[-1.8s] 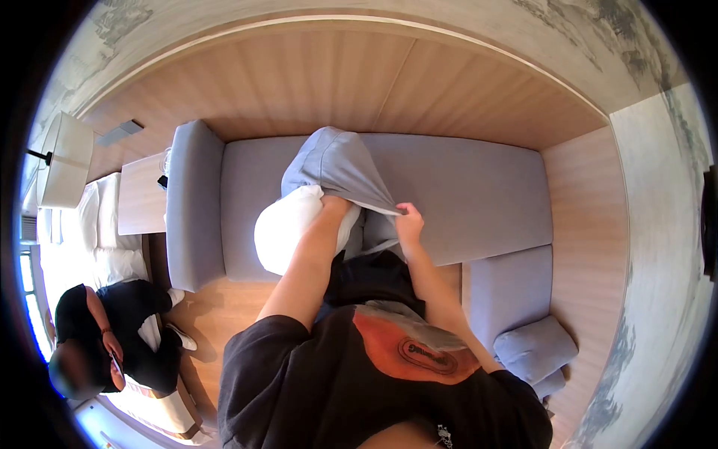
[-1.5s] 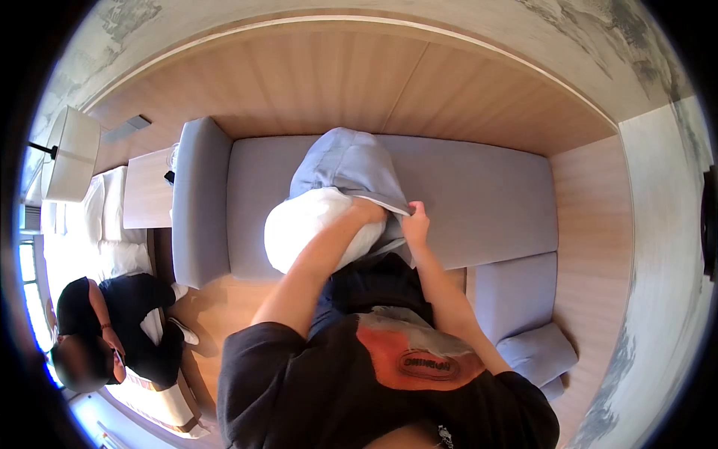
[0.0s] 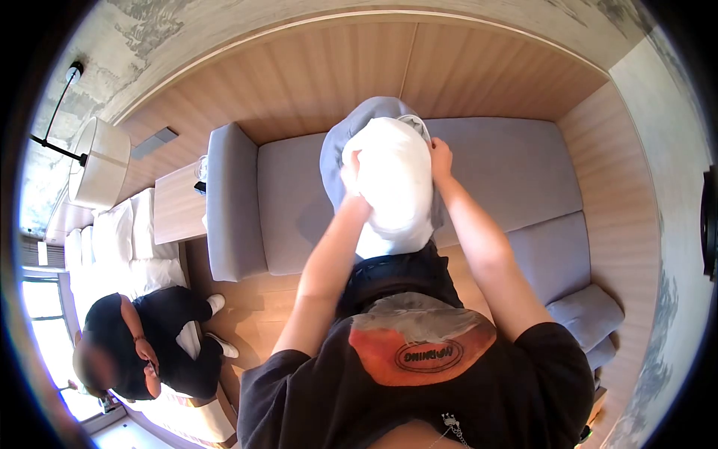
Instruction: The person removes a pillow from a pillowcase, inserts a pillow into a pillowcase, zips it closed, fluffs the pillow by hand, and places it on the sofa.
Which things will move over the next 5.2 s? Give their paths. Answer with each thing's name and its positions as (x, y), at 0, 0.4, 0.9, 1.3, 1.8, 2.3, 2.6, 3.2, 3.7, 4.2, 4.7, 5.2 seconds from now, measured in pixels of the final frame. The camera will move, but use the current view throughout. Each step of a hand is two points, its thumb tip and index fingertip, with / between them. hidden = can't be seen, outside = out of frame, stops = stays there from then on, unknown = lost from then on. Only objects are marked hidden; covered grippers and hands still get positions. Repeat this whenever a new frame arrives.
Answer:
white pillow insert: (393, 180) (401, 202) (403, 196) (401, 195) (404, 201) (400, 206) (395, 197) (380, 191) (380, 198) (395, 201) (386, 192) (365, 185)
gray zippered pillowcase: (353, 132) (351, 159) (353, 160) (356, 156) (359, 155) (357, 156) (358, 152) (357, 152) (361, 151) (376, 149) (369, 138) (361, 135)
left hand: (363, 153)/(373, 154) (387, 183)/(362, 165) (425, 223)/(428, 183) (415, 205)/(409, 177) (413, 187)/(404, 181) (402, 175)/(398, 174) (403, 170)/(392, 174) (418, 212)/(425, 183) (406, 195)/(402, 169) (391, 171)/(382, 154) (387, 166)/(379, 156) (402, 185)/(404, 171)
right hand: (426, 141)/(428, 145) (424, 170)/(424, 173) (422, 172)/(420, 175) (423, 159)/(423, 162) (421, 164)/(424, 163) (413, 169)/(411, 169) (417, 160)/(424, 155) (426, 157)/(425, 159) (417, 160)/(418, 165) (428, 170)/(427, 174) (437, 155)/(441, 164) (411, 159)/(415, 167)

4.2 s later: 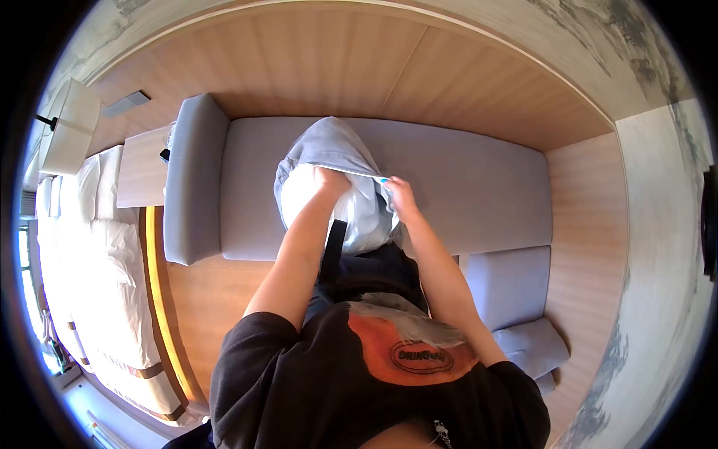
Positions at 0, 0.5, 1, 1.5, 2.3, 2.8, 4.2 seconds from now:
white pillow insert: (346, 208) (337, 198) (315, 188) (332, 180) (339, 187) (316, 200) (296, 180)
gray zippered pillowcase: (333, 152) (330, 137) (321, 133) (318, 109) (326, 125) (328, 108) (330, 150)
left hand: (347, 176)/(342, 155) (342, 171)/(337, 158) (354, 194)/(359, 180) (336, 158)/(332, 142) (326, 166)/(317, 148) (301, 188)/(282, 184) (285, 186)/(276, 151)
right hand: (385, 183)/(383, 187) (400, 167)/(402, 178) (369, 168)/(373, 177) (356, 115)/(367, 123) (338, 131)/(336, 123) (291, 124)/(291, 126) (347, 187)/(342, 194)

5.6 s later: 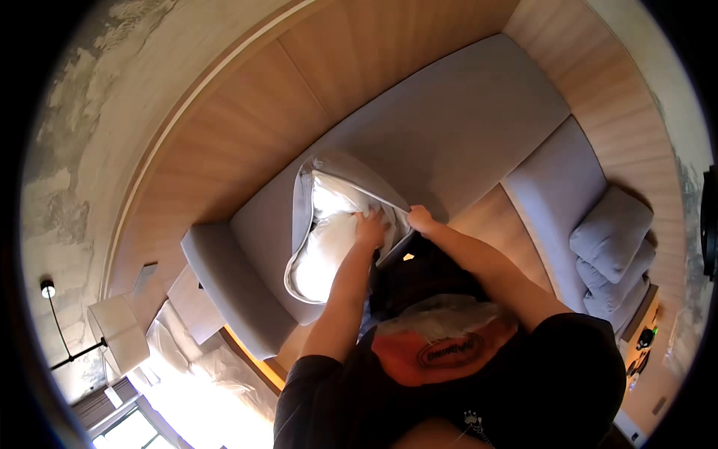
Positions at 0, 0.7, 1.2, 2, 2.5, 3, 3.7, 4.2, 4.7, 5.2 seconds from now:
white pillow insert: (334, 230) (321, 226) (323, 247) (318, 265) (380, 254) (391, 238) (371, 183) (397, 233) (374, 167) (387, 201)
gray zippered pillowcase: (353, 185) (337, 178) (329, 197) (338, 203) (354, 201) (362, 194) (341, 161) (364, 196) (327, 157) (349, 173)
left hand: (381, 238)/(388, 225) (373, 228)/(377, 208) (311, 273)/(272, 254) (326, 266)/(341, 254) (343, 242)/(326, 234) (391, 229)/(375, 209) (350, 157)/(339, 147) (372, 202)/(366, 198) (330, 120)/(326, 126) (360, 174)/(360, 178)
right hand: (411, 214)/(408, 212) (392, 213)/(391, 208) (372, 239)/(377, 239) (291, 234)/(298, 231) (402, 224)/(393, 216) (395, 216)/(389, 199) (354, 149)/(351, 140) (374, 204)/(374, 197) (333, 116)/(340, 115) (353, 166)/(354, 158)

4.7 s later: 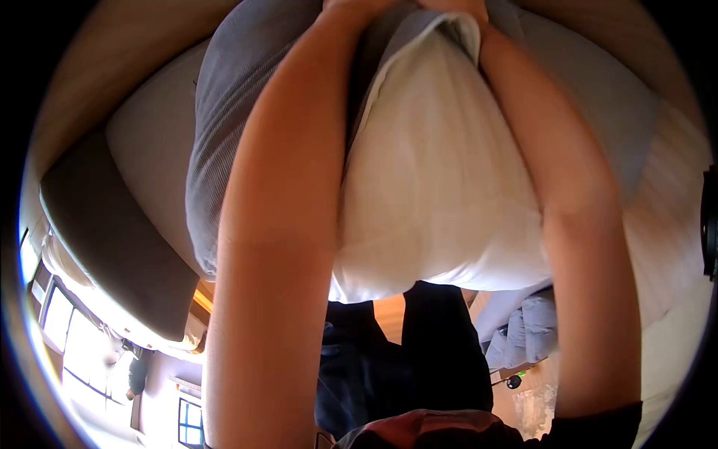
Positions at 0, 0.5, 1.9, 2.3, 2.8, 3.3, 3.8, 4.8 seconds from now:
white pillow insert: (432, 180) (411, 250) (432, 312) (410, 309) (418, 376) (418, 423) (429, 429) (409, 423)
gray zippered pillowcase: (337, 73) (365, 129) (410, 178) (436, 217) (462, 346) (484, 429) (431, 354) (437, 376)
left hand: outside (384, 143)/(377, 137) (457, 317)/(484, 292) (460, 284)/(462, 287) (451, 378)/(453, 376) outside (473, 409)/(498, 408) (483, 397)/(492, 398)
right hand: outside (388, 135)/(395, 104) (490, 256)/(498, 246) (495, 264)/(507, 253) (493, 326)/(511, 319) (492, 383)/(487, 375) (522, 335)/(528, 323) (504, 355)/(499, 349)

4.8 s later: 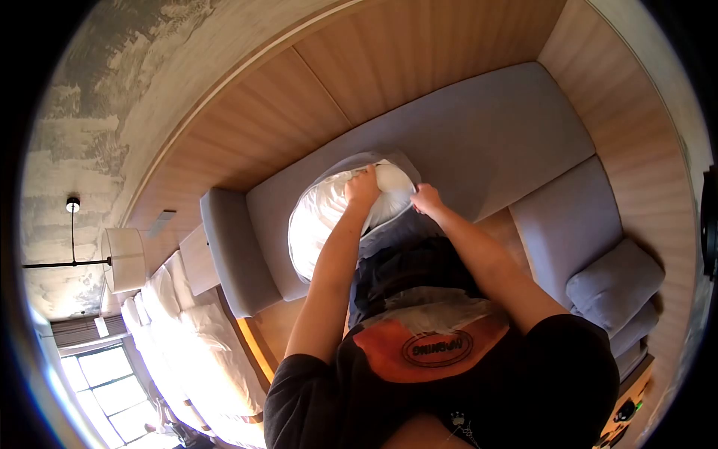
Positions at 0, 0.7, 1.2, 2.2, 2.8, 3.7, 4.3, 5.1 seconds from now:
white pillow insert: (342, 211) (323, 204) (330, 176) (356, 199) (374, 221) (363, 215) (407, 215) (371, 188)
gray zippered pillowcase: (376, 219) (354, 228) (381, 208) (346, 142) (378, 182) (377, 183) (332, 180) (379, 164)
left hand: (374, 184)/(369, 173) (373, 196)/(372, 176) (377, 187)/(382, 183) (290, 165)/(285, 160) (332, 245)/(328, 209) (342, 209)/(346, 187) (370, 214)/(363, 200) (328, 202)/(315, 190)
right hand: (414, 196)/(413, 198) (390, 194)/(391, 195) (377, 160)/(387, 154) (360, 128)/(367, 128) (386, 178)/(386, 179) (350, 179)/(354, 177) (335, 169)/(340, 168) (394, 214)/(380, 209)

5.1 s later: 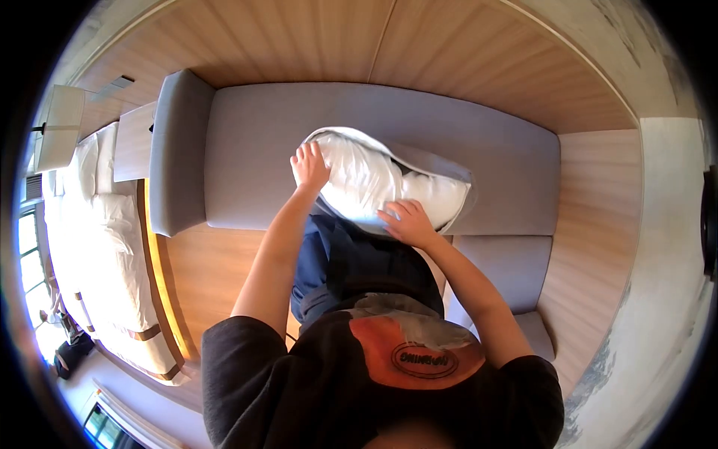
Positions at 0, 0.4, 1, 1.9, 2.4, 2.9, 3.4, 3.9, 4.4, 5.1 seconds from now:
white pillow insert: (381, 182) (384, 158) (380, 198) (396, 205) (386, 208) (397, 220) (401, 213) (379, 196) (399, 199) (385, 214)
gray zippered pillowcase: (404, 163) (382, 202) (380, 221) (386, 181) (391, 184) (416, 188) (419, 187) (431, 194) (408, 188) (390, 197)
left hand: (322, 164)/(314, 143) (330, 185)/(336, 172) (317, 195)/(316, 193) (329, 242)/(329, 240) (306, 242)/(304, 237) (382, 226)/(385, 204) (411, 251)/(443, 246) (417, 233)/(424, 228) (363, 192)/(368, 172) (299, 185)/(300, 187)
right hand: (394, 223)/(385, 213) (398, 187)/(381, 168) (410, 226)/(385, 212) (337, 230)/(329, 221) (336, 227)/(329, 223) (451, 226)/(457, 217) (442, 240)/(440, 245) (449, 258)/(448, 263) (459, 210)/(475, 187) (463, 204)/(469, 199)

